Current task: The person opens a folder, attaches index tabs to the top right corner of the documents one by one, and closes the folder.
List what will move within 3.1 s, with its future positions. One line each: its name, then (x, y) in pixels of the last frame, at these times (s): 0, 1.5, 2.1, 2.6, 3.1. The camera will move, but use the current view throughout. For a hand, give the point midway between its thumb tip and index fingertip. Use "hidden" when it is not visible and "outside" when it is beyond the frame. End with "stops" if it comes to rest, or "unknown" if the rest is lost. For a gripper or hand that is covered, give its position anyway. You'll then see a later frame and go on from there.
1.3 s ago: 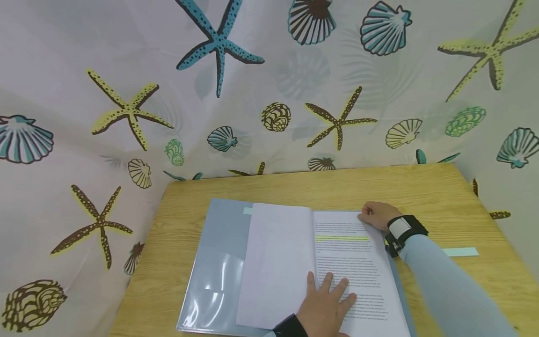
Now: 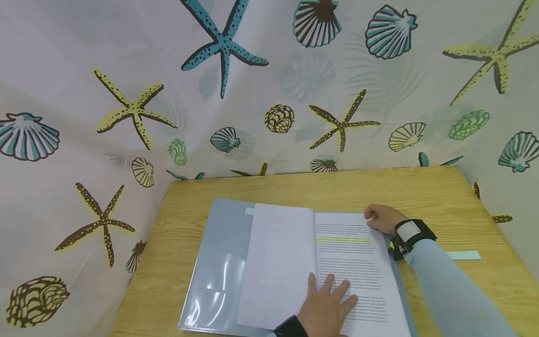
light blue index tab: (363, 219) (383, 229) stops
left hand: (354, 313) (198, 260) (198, 268) (200, 261) (220, 256)
right hand: (363, 218) (399, 253) (395, 256) (390, 256) (375, 256)

